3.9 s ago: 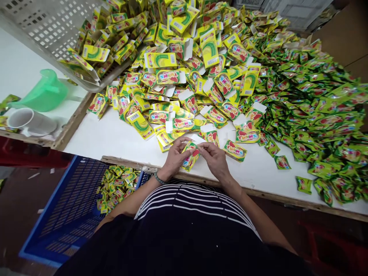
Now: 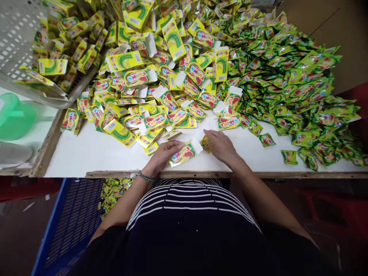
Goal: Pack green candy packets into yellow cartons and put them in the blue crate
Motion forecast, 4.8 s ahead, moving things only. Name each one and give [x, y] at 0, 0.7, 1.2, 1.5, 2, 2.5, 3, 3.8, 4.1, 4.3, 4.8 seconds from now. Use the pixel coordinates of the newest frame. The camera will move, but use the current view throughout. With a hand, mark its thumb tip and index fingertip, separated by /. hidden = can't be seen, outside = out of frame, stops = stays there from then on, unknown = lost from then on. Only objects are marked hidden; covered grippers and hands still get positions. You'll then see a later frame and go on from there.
yellow carton: [184, 154] [188, 155] [194, 153] [193, 151] [185, 156] [183, 153] [179, 156] [185, 162] [187, 162] stops
green candy packet: [267, 140] [267, 140] [257, 142] [252, 143] [206, 141] [192, 139] hidden hidden hidden hidden hidden
small yellow packet: [205, 143] [203, 147] [204, 144] [203, 141] [197, 148] hidden hidden hidden hidden hidden hidden
left hand: [186, 148]/[185, 147] [192, 148]/[191, 148] [195, 148]/[191, 147] [195, 145]/[191, 145] [189, 148]/[186, 149] [190, 148]/[187, 143] [186, 146]/[182, 142] [186, 157]/[183, 151] [189, 155]/[184, 150] stops
right hand: [208, 145]/[204, 134] [201, 146]/[204, 146] [251, 130]/[250, 127] [252, 142]/[254, 138] [201, 142]/[202, 138] [192, 139]/[191, 129] [185, 143]/[181, 128] [189, 152]/[192, 150] [192, 150]/[190, 144] [191, 151]/[189, 151] [187, 150]/[188, 150]

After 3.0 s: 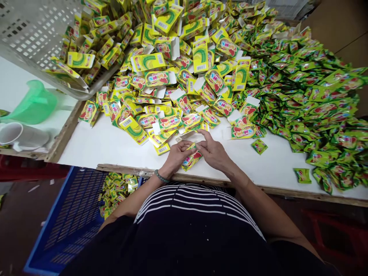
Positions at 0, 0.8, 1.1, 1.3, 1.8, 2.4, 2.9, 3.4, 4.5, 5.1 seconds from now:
yellow carton: [192, 158] [197, 164] [199, 165] [200, 164] [200, 165] [200, 165] [201, 165] [200, 165] hidden hidden
yellow carton: [243, 132] [243, 132] [243, 132] [243, 132] [243, 132] [243, 132] [243, 132] [243, 132] [243, 132] [203, 135]
green candy packet: [259, 146] [259, 146] [259, 146] [259, 146] [259, 146] [259, 146] [259, 146] [259, 146] [233, 145] [205, 159]
left hand: [199, 149]/[194, 144] [197, 160]/[194, 153] [201, 159]/[195, 152] [201, 159]/[193, 151] [202, 160]/[194, 150] [200, 160]/[197, 149] [202, 159]/[200, 150] [200, 159]/[199, 153] unknown
right hand: [198, 145]/[195, 131] [200, 155]/[203, 154] [204, 153]/[202, 147] [203, 154]/[200, 154] [199, 153]/[200, 153] [202, 154]/[197, 156] [208, 154]/[204, 156] [211, 160]/[202, 157] [226, 145]/[228, 138] [202, 145]/[205, 131]

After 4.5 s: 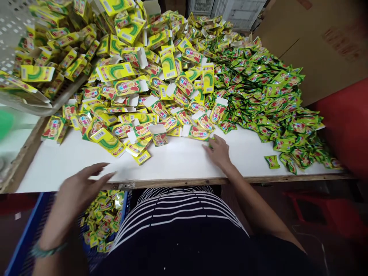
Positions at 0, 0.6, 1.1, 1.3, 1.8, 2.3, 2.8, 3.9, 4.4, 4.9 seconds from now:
yellow carton: [198, 133] [178, 140] [146, 152] [136, 153] [123, 156] [144, 165] [150, 177] [148, 177] [148, 178] [145, 184]
green candy packet: [211, 146] [186, 163] [186, 163] [186, 163] [186, 163] [186, 163] hidden [191, 151] [178, 152] [175, 156]
small yellow packet: hidden hidden hidden hidden [187, 123] [195, 142] [185, 155] [178, 154] hidden hidden
right hand: [205, 146]/[207, 139] [182, 150]/[183, 136] [176, 127]/[174, 126] [171, 117]/[169, 118] [181, 113]/[180, 115] [195, 135]/[196, 135] [187, 149]/[184, 149] [191, 152]/[197, 148] [175, 157]/[180, 154] [177, 155]/[175, 156]

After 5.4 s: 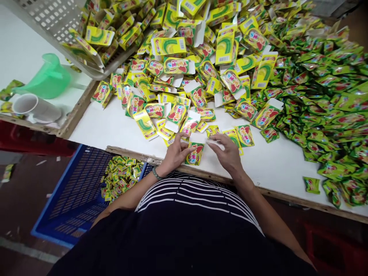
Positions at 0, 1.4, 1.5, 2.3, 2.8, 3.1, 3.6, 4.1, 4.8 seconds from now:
yellow carton: [194, 154] [198, 157] [197, 157] [170, 151] hidden hidden hidden hidden hidden
yellow carton: [232, 139] [232, 139] [232, 139] [231, 137] [208, 141] [200, 141] [205, 144] [214, 145] [206, 150]
green candy packet: [269, 134] [269, 134] [269, 134] [269, 134] [269, 134] [269, 134] [269, 134] [250, 139] [219, 146]
small yellow packet: [212, 131] [212, 131] [212, 131] [212, 131] [212, 131] [212, 131] [224, 131] [275, 129] [240, 140]
left hand: [195, 149]/[189, 139] [201, 155]/[198, 142] [201, 155]/[198, 142] [172, 146]/[171, 142] [207, 147]/[201, 143] [203, 143]/[193, 137] [209, 147]/[203, 136] [205, 156]/[205, 142] [205, 145]/[204, 143]
right hand: [206, 143]/[206, 139] [201, 147]/[200, 149] [201, 147]/[198, 150] [219, 145]/[220, 140] [206, 151]/[210, 143] [211, 127]/[212, 127] [215, 136]/[216, 136] [270, 123]/[272, 130] [229, 143]/[227, 138]

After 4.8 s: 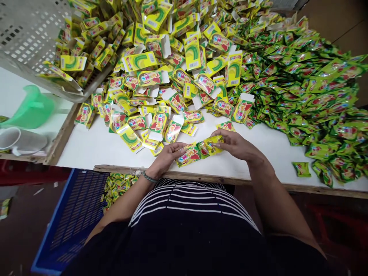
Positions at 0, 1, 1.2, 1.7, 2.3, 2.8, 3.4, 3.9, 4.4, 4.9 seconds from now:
yellow carton: [188, 156] [191, 161] [192, 158] [192, 163] [193, 162] [192, 163] stops
small yellow packet: [214, 143] [201, 144] [198, 140] [192, 150] [194, 150] [191, 155] hidden hidden hidden hidden
left hand: [189, 151]/[189, 148] [199, 156]/[197, 153] [197, 150]/[197, 149] [191, 154]/[189, 160] [198, 157]/[192, 160] [197, 158]/[189, 160] [192, 159]/[186, 147] [190, 159]/[188, 151] stops
right hand: [212, 144]/[211, 140] [199, 147]/[195, 141] [198, 142]/[199, 134] [196, 147]/[194, 142] [199, 149]/[193, 141] [200, 149]/[191, 137] [192, 157]/[195, 156] [193, 156]/[194, 153] [191, 155]/[190, 154] [194, 153]/[189, 153]

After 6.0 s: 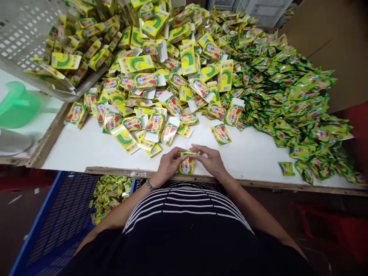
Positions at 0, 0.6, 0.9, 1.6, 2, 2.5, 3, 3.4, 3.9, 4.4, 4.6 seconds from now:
yellow carton: [187, 163] [150, 160] hidden hidden hidden hidden hidden hidden hidden hidden hidden
yellow carton: [221, 134] [221, 134] [212, 134] [191, 137] [195, 143] [192, 149] [194, 147] [193, 149] [192, 152] stops
green candy packet: hidden hidden hidden hidden hidden hidden hidden [239, 126] [217, 132] [207, 142] [204, 140]
small yellow packet: hidden hidden hidden [213, 107] [211, 129] [204, 138] [205, 136] [204, 137] [203, 141] hidden hidden
left hand: [189, 156]/[187, 153] [152, 151]/[149, 152] unknown
right hand: [192, 154]/[189, 148] [209, 139]/[210, 134] [209, 139]/[214, 130] [213, 113]/[209, 115] [216, 130]/[216, 124] [207, 136]/[207, 136] [236, 123]/[234, 121] [239, 134]/[235, 129] [220, 128]/[217, 127] [209, 138]/[203, 140] [203, 138]/[201, 135]

